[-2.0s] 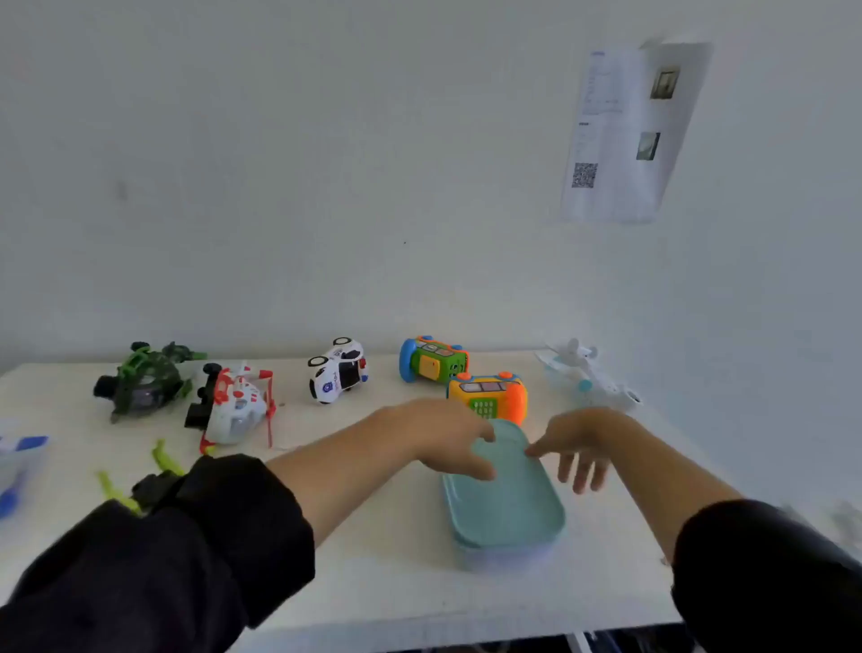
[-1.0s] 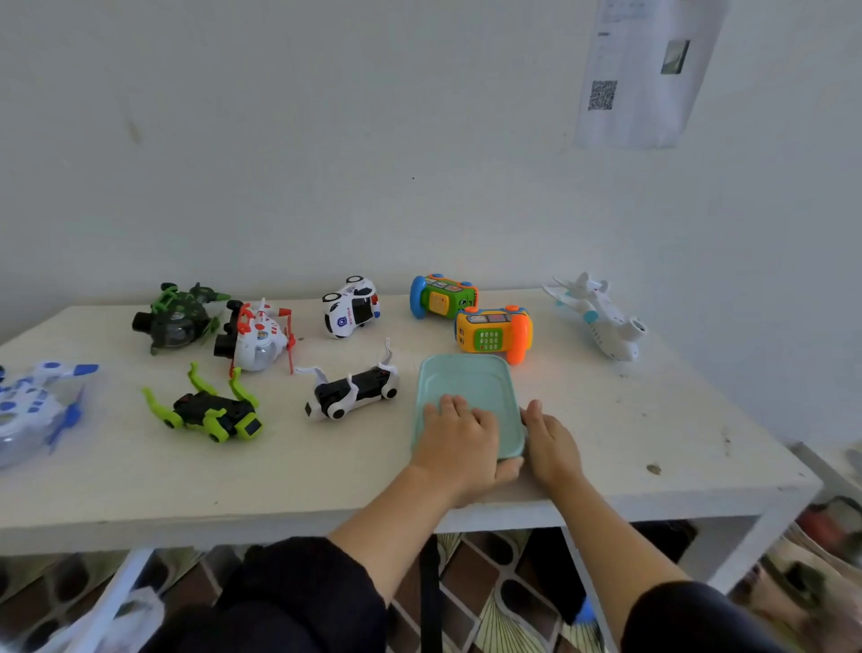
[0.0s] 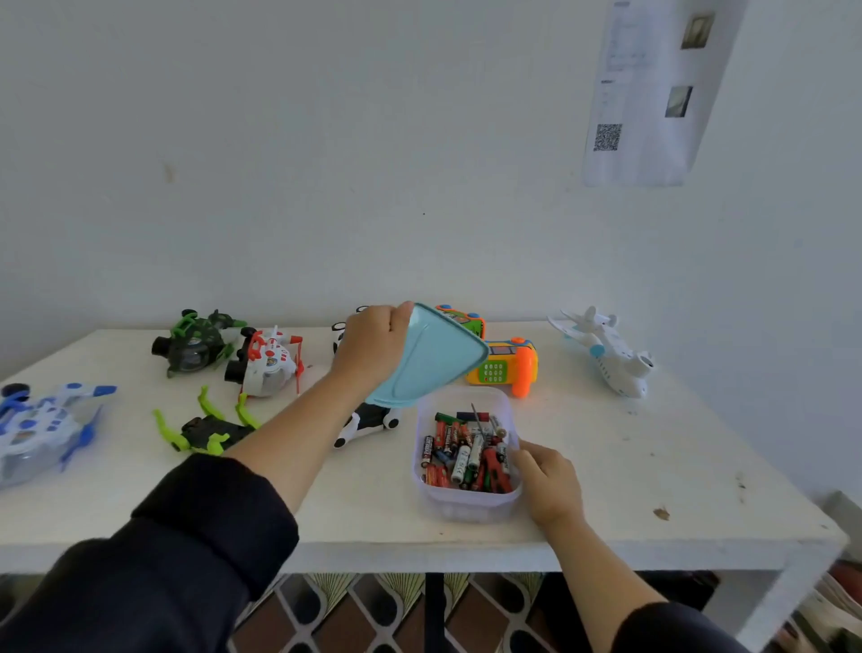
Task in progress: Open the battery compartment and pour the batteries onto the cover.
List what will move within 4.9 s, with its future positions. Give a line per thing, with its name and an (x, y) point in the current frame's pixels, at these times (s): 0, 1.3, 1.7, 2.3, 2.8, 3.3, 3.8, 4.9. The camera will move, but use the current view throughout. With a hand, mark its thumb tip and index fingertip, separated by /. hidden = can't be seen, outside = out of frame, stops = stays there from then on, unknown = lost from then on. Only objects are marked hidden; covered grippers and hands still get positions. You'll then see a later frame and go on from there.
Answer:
teal plastic lid: (426, 357) (348, 441) (319, 440) (319, 440) (319, 440) (309, 443) (300, 412) (300, 412)
clear plastic box: (467, 460) (464, 460) (435, 448) (405, 422) (407, 420) (408, 423) stops
white and black robot dog: (366, 420) (366, 420) (366, 420) (339, 358) (305, 346) (309, 358) stops
green and black robot dog: (211, 431) (211, 431) (196, 413) (194, 394) stops
bunch of assorted batteries: (462, 451) (462, 451) (462, 451) (462, 451) (462, 451) (462, 451) (462, 451) (398, 421)
left hand: (404, 296)/(393, 338) (296, 449)/(306, 441) (224, 446)/(233, 407) (331, 378)/(341, 351) (289, 356)/(293, 340) (352, 439)/(328, 400) (438, 411)/(428, 410) (415, 457)/(439, 389)
right hand: (514, 450)/(506, 476) (511, 450)/(505, 472) (479, 435)/(474, 451) (448, 413)/(444, 429) (450, 412)/(449, 434) (452, 411)/(444, 428) (454, 407)/(447, 430) (447, 405)/(434, 412)

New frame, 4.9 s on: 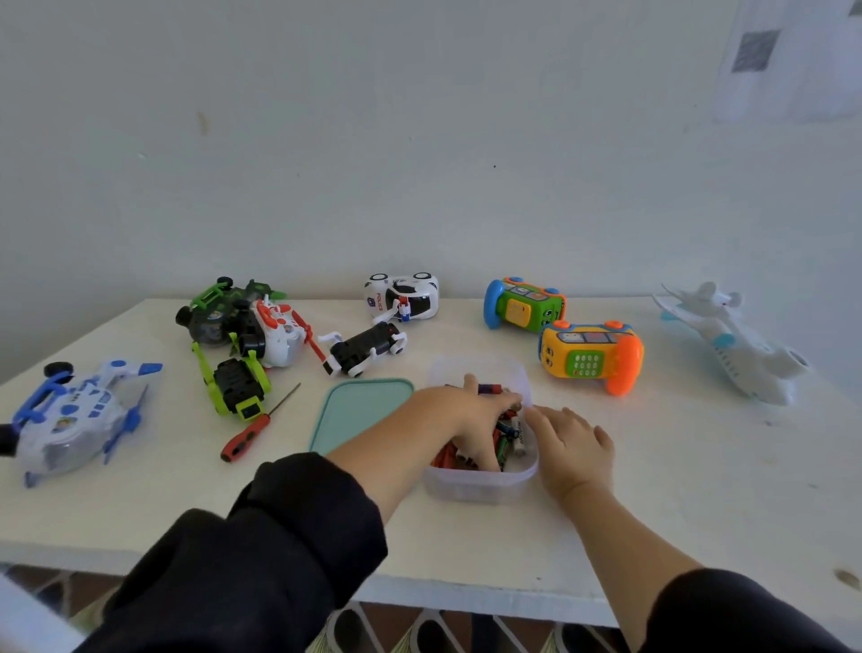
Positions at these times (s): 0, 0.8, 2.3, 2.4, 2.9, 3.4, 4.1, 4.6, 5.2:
bunch of assorted batteries: (482, 438) (487, 411) (364, 417) stops
left hand: (494, 473)/(520, 387) (480, 417)/(505, 404) (498, 423)/(495, 365) (514, 454)/(494, 376) (510, 455)/(499, 396) (515, 450)/(513, 411) (485, 437)/(497, 441) (392, 388)/(405, 386) (387, 402)/(394, 395)

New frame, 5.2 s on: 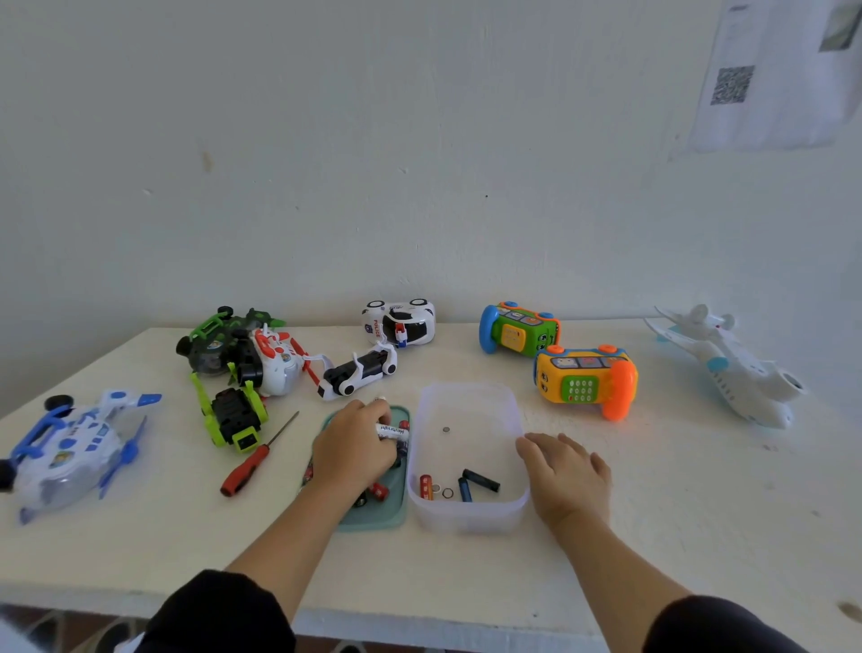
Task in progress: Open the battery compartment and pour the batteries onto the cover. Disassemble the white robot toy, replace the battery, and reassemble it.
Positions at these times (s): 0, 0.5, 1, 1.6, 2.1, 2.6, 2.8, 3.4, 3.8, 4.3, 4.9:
clear plastic box: (467, 458) (471, 456) (472, 457) (477, 455) (474, 457) (473, 457) (474, 456) (480, 464) (491, 480) (471, 445) (459, 405)
red-handled screwdriver: (250, 464) (250, 464) (250, 464) (250, 464) (250, 464) (250, 464) (250, 464) (250, 464) (268, 444) (276, 448) (272, 454)
left hand: (382, 431)/(389, 424) (394, 434)/(388, 438) (432, 407)/(439, 404) (484, 476)/(482, 449) (423, 392)/(444, 398) (364, 418)/(372, 418) (418, 448)/(420, 426) (394, 428)/(392, 413) (271, 449)/(269, 431) (271, 443)/(271, 441) (361, 391)/(341, 369)
right hand: (529, 445)/(518, 452) (538, 447)/(518, 444) (540, 447)/(516, 443) (539, 448)/(517, 445) (538, 447)/(517, 449) (538, 447)/(516, 448) (539, 447)/(518, 448) (546, 450)/(515, 436) (549, 471)/(528, 466) (536, 422)/(525, 440) (519, 391)/(514, 409)

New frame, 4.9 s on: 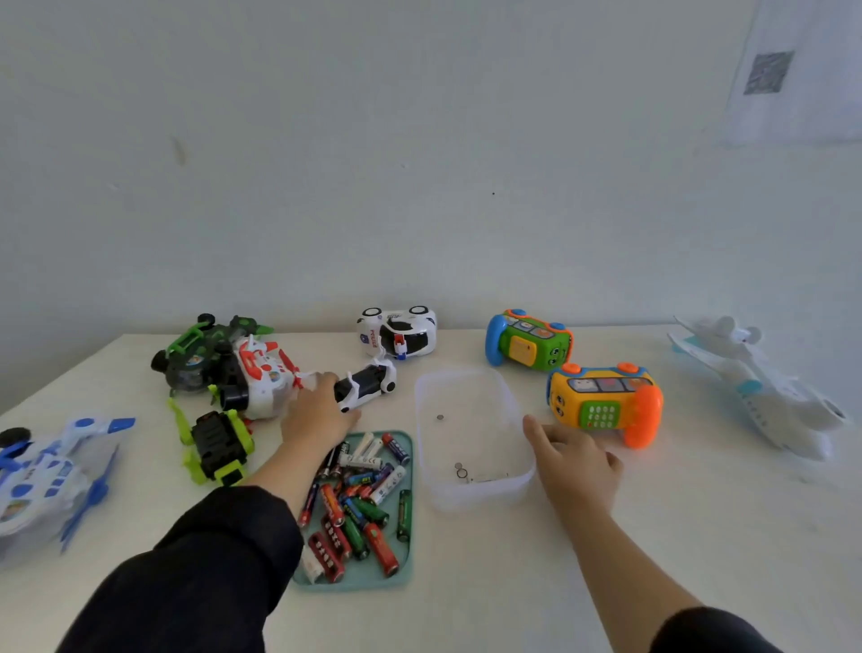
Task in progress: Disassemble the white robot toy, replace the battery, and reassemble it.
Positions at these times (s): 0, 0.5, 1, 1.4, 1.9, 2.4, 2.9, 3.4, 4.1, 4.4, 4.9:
clear plastic box: (470, 438) (643, 552) stops
white and black robot dog: (361, 385) (376, 344) (464, 366) (561, 386) (621, 403) (588, 401) (584, 405) (581, 399) (639, 401) (649, 408) (556, 415)
white vented battery cover: hidden hidden (464, 360) (569, 377) (623, 407) (583, 391) (585, 398) (577, 393) (522, 518) (525, 491) (477, 494)
copper and black battery: hidden hidden hidden hidden hidden hidden hidden hidden (642, 397) (651, 407) (555, 413)
left hand: (358, 409)/(336, 384) (362, 355)/(363, 355) (445, 371)/(475, 403) (539, 377)/(545, 417) (589, 416)/(601, 421) (612, 410)/(583, 382) (599, 421)/(595, 406) (603, 413)/(574, 392) (529, 531)/(527, 522) (537, 502)/(528, 482) (440, 436)/(426, 429)
right hand: (534, 416)/(527, 433) (516, 447)/(513, 407) (531, 458)/(553, 421) (551, 441)/(564, 406) (567, 452)/(624, 395) (550, 450)/(608, 408) (554, 454)/(598, 409) (552, 451)/(597, 405) (602, 439)/(639, 413) (622, 450)/(647, 424) (522, 463)/(563, 443)

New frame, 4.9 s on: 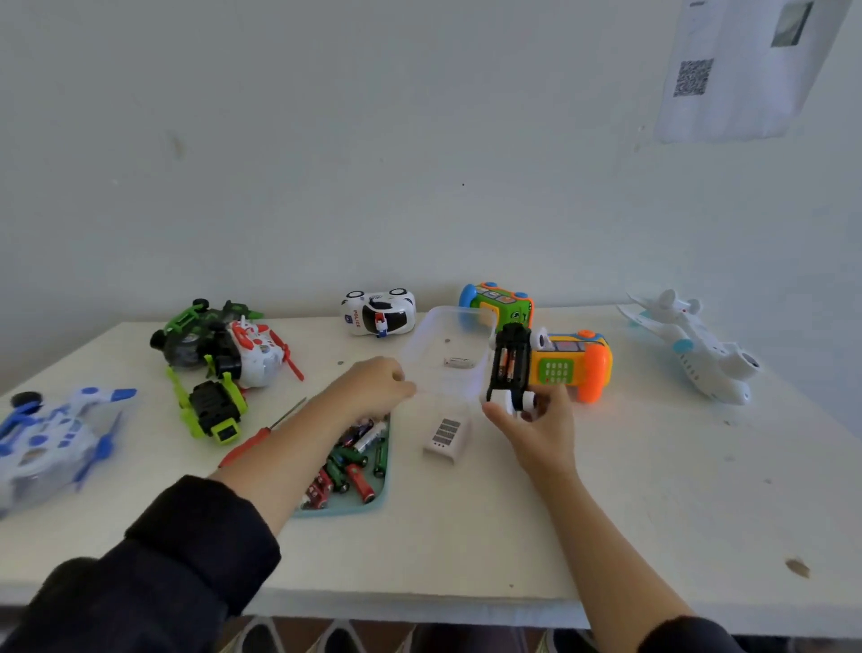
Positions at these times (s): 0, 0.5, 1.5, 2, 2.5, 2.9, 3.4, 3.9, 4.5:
red-handled screwdriver: (253, 442) (257, 421) (401, 354) (467, 364) (455, 351) (444, 340) (452, 327) (461, 311) (475, 311)
white battery: (459, 362) (459, 362) (459, 362) (459, 362) (483, 370) (443, 367) (375, 460) hidden hidden
left hand: (412, 386)/(401, 385) (255, 429)/(247, 419) (454, 366)/(458, 365) (462, 380)/(462, 383) (476, 384)/(476, 364) (439, 362)/(448, 355) (380, 449)/(364, 429) (463, 302)/(452, 287) (474, 301)/(466, 287)
right hand: (483, 408)/(518, 390) (483, 418)/(500, 391) (487, 407)/(519, 374) (487, 408)/(517, 372) (489, 408)/(522, 376) (492, 408)/(521, 375) (487, 407)/(520, 377) (497, 404)/(523, 371) (498, 403)/(525, 370)

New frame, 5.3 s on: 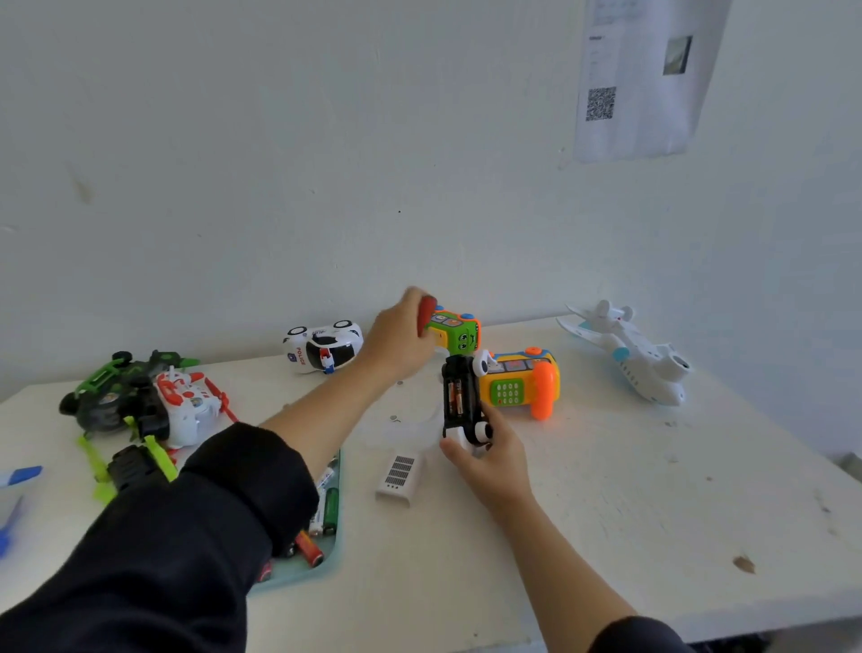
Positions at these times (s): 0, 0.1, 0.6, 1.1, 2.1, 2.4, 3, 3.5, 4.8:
white and black robot dog: (463, 400) (466, 398) (468, 401) (465, 401) (468, 398) (465, 402) (465, 401) (470, 400) (434, 406)
red-handled screwdriver: (427, 316) (439, 355) (451, 381) (400, 375) (389, 379) (398, 419) (410, 463) (437, 396) (201, 507)
copper and black battery: (458, 397) (460, 397) hidden hidden (403, 417) stops
left hand: (425, 324)/(428, 311) (440, 365)/(442, 366) (458, 385)/(453, 383) (407, 383)/(401, 381) (383, 360)/(371, 361) (397, 424)/(397, 428) (406, 466)/(409, 466) (463, 402)/(442, 405) (213, 469)/(209, 462)
right hand: (440, 438)/(468, 398) (444, 439)/(469, 396) (444, 438)/(461, 403) (445, 440)/(472, 399) (445, 436)/(470, 391) (443, 438)/(461, 402) (444, 438)/(464, 397) (439, 430)/(460, 394) (413, 450)/(440, 400)

